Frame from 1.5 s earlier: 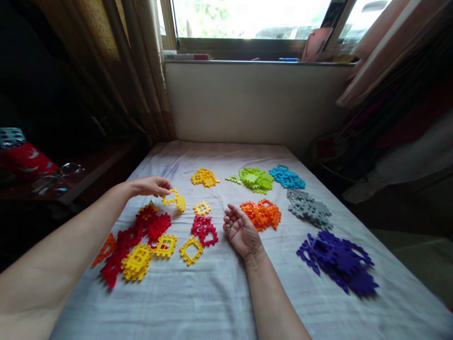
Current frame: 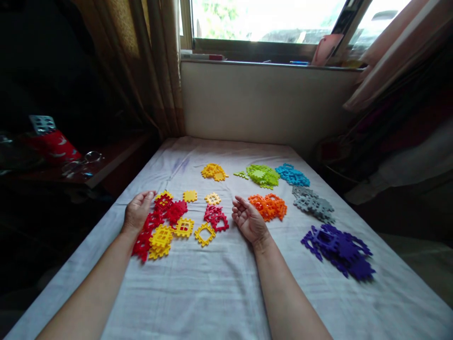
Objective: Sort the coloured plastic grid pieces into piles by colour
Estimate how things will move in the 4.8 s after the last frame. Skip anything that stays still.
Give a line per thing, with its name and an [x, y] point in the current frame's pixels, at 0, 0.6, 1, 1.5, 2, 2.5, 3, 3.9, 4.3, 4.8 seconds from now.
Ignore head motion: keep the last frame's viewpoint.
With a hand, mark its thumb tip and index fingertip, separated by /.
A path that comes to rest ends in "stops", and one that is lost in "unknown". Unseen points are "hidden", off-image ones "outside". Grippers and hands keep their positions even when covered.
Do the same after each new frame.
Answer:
yellow solid square piece: [190, 195] [190, 195] [190, 195] [190, 195] [193, 191] [208, 172] hidden hidden hidden hidden
yellow openwork piece: [164, 197] [164, 197] [164, 197] [164, 197] [164, 197] [164, 197] [168, 195] [215, 175] hidden hidden
yellow window grid square: [213, 198] [210, 197] [222, 174] [219, 174] hidden hidden hidden hidden hidden hidden
left hand: [153, 194]/[154, 194] [120, 190]/[131, 187] [123, 193]/[131, 188] stops
right hand: [240, 201]/[239, 198] [209, 202]/[215, 201] [223, 176]/[224, 174] [221, 172]/[221, 169] [198, 196]/[197, 189] [207, 172]/[207, 169] [176, 201]/[166, 194] [218, 180]/[216, 177] [219, 218]/[218, 220] [203, 240]/[206, 228]

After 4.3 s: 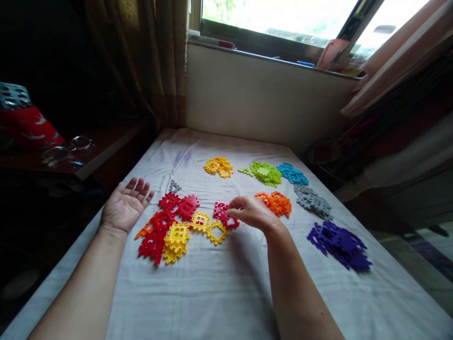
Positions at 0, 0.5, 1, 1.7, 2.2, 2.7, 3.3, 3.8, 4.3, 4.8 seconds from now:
yellow open frame square: [217, 232] [212, 230] [225, 202] [218, 166] hidden hidden hidden hidden hidden hidden
yellow window grid square: [200, 222] [200, 222] [200, 222] [200, 222] [205, 214] [220, 162] hidden hidden hidden hidden
yellow window grid square: [178, 234] [178, 234] [178, 234] [178, 234] [178, 234] [178, 234] [178, 234] [174, 235] [220, 161] [216, 163]
right hand: [230, 214]/[228, 217] [214, 238]/[215, 225] [230, 198]/[229, 200] [203, 200]/[203, 201] [204, 225]/[204, 213] [218, 163]/[220, 159] [175, 244]/[177, 228] [174, 242]/[175, 233] [219, 162]/[222, 158] [181, 229]/[182, 225]

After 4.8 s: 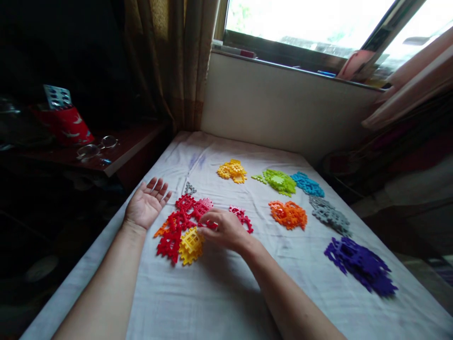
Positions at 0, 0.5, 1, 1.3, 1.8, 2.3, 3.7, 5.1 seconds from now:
yellow grid square: [191, 242] [200, 230] [234, 170] [234, 171] hidden hidden hidden hidden
yellow solid square piece: [189, 253] [189, 253] [189, 253] [189, 253] [190, 243] [228, 173] [228, 178] [228, 178]
grey triangle piece: [190, 189] [190, 189] [190, 189] [190, 189] [190, 189] [190, 189] [321, 200] hidden
right hand: [198, 231]/[199, 227] [198, 242]/[199, 224] [231, 182]/[231, 179] [214, 217]/[211, 213] [199, 246]/[199, 248] [235, 174]/[234, 174] [320, 199]/[316, 199] [167, 229]/[167, 226]

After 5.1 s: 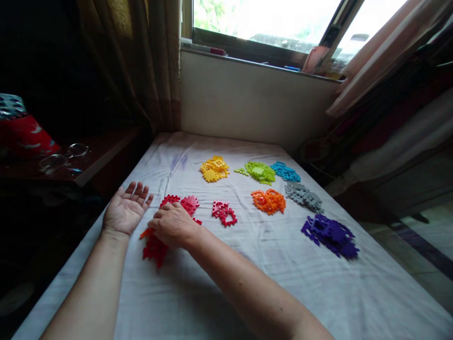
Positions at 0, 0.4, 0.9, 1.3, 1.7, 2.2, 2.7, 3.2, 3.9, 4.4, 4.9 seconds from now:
orange triangle piece: [147, 232] [153, 215] [270, 199] hidden hidden hidden hidden hidden hidden hidden hidden
red open frame square: [228, 217] [228, 217] [228, 217] [228, 217] [231, 216] [255, 220] [269, 228] [269, 228] [261, 226] [236, 191] [233, 193]
red long triangle piece: [159, 258] [159, 258] [159, 258] [159, 258] [159, 258] [159, 258] [159, 258] [198, 249] [253, 222] [231, 189] [231, 191]
red window grid square: [150, 251] [150, 251] [150, 251] [150, 251] [150, 251] [150, 251] [150, 251] [150, 251] [167, 247] [169, 241] [171, 228]
red solid square piece: [190, 203] [190, 203] [190, 203] [197, 203] [203, 203] stops
left hand: [123, 188]/[132, 186] [123, 187]/[132, 185] [149, 188]/[152, 187] [192, 202]/[191, 199] [187, 203]/[187, 198] [154, 205]/[162, 204] [156, 207]/[159, 206] [160, 208]/[163, 207] [183, 252]/[179, 234] [174, 257]/[177, 244] [186, 234]/[178, 222]
right hand: [151, 233]/[152, 230] [151, 216]/[151, 215] [270, 196]/[269, 194] [259, 208]/[255, 203] [225, 223]/[228, 211] [252, 227]/[253, 216] [234, 243]/[230, 233] [209, 254]/[212, 249] [257, 229]/[258, 218] [233, 195]/[236, 190] [225, 205]/[221, 199]

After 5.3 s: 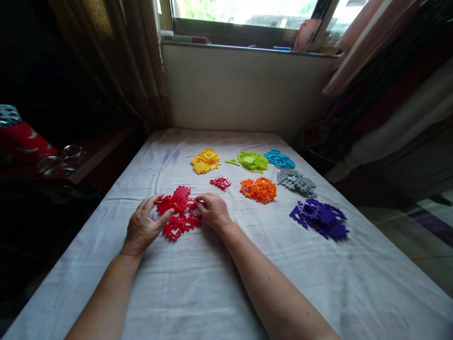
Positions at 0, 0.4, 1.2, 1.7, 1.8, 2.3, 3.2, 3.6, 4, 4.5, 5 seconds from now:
red window grid square: [195, 206] [195, 205] [220, 184] hidden hidden hidden hidden hidden hidden hidden hidden
red open frame square: [195, 215] [195, 214] [198, 212] [208, 190] [213, 184] [219, 184] hidden hidden hidden hidden hidden
red triangle piece: hidden [190, 224] [190, 224] [190, 224] [190, 224] [190, 224] [217, 186] [215, 186] hidden hidden hidden
red solid square piece: [166, 205] [169, 205] [172, 207] [173, 207] [173, 207] [171, 205] [166, 207] [163, 205] [176, 207] [219, 187] [219, 187]
left hand: [171, 209]/[163, 195] [174, 210]/[169, 196] [177, 213]/[171, 198] [175, 213]/[170, 198] [175, 213]/[170, 198] [170, 209]/[167, 197] [166, 207]/[165, 198] [166, 211]/[162, 200] [173, 208]/[174, 203] [161, 206]/[155, 197] [161, 209]/[162, 204]
right hand: [198, 203]/[193, 202] [197, 206]/[195, 201] [217, 191]/[216, 187] [208, 199]/[207, 192] [213, 194]/[213, 188] [210, 199]/[210, 198] [217, 190]/[221, 191] [210, 191]/[212, 194] [183, 209]/[181, 206] [229, 186]/[226, 189] [229, 190]/[230, 191]

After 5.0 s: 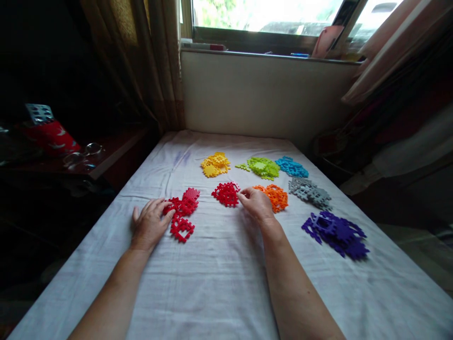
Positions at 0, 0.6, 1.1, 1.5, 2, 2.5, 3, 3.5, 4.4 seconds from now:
red grid square: [173, 206] [191, 208] [227, 193] [226, 189] hidden hidden hidden hidden hidden
red openwork piece: [188, 207] [188, 207] [188, 207] [188, 207] [188, 208] [228, 193] stops
red arch frame square: hidden hidden [177, 209] [176, 210] [178, 207] [180, 206] [184, 205] [192, 205] [225, 194]
left hand: [170, 210]/[171, 205] [185, 208]/[185, 207] [175, 210]/[175, 202] [178, 213]/[177, 204] [174, 209]/[173, 200] [173, 207]/[173, 202] [175, 205]/[174, 202] [182, 207]/[179, 202] [185, 218]/[184, 214]
right hand: [238, 195]/[239, 197] [197, 211]/[195, 209] [234, 190]/[233, 188] [217, 196]/[215, 194] [191, 210]/[194, 201] [237, 190]/[241, 193] [240, 188]/[240, 192] [204, 203]/[201, 204] [196, 214]/[196, 214]

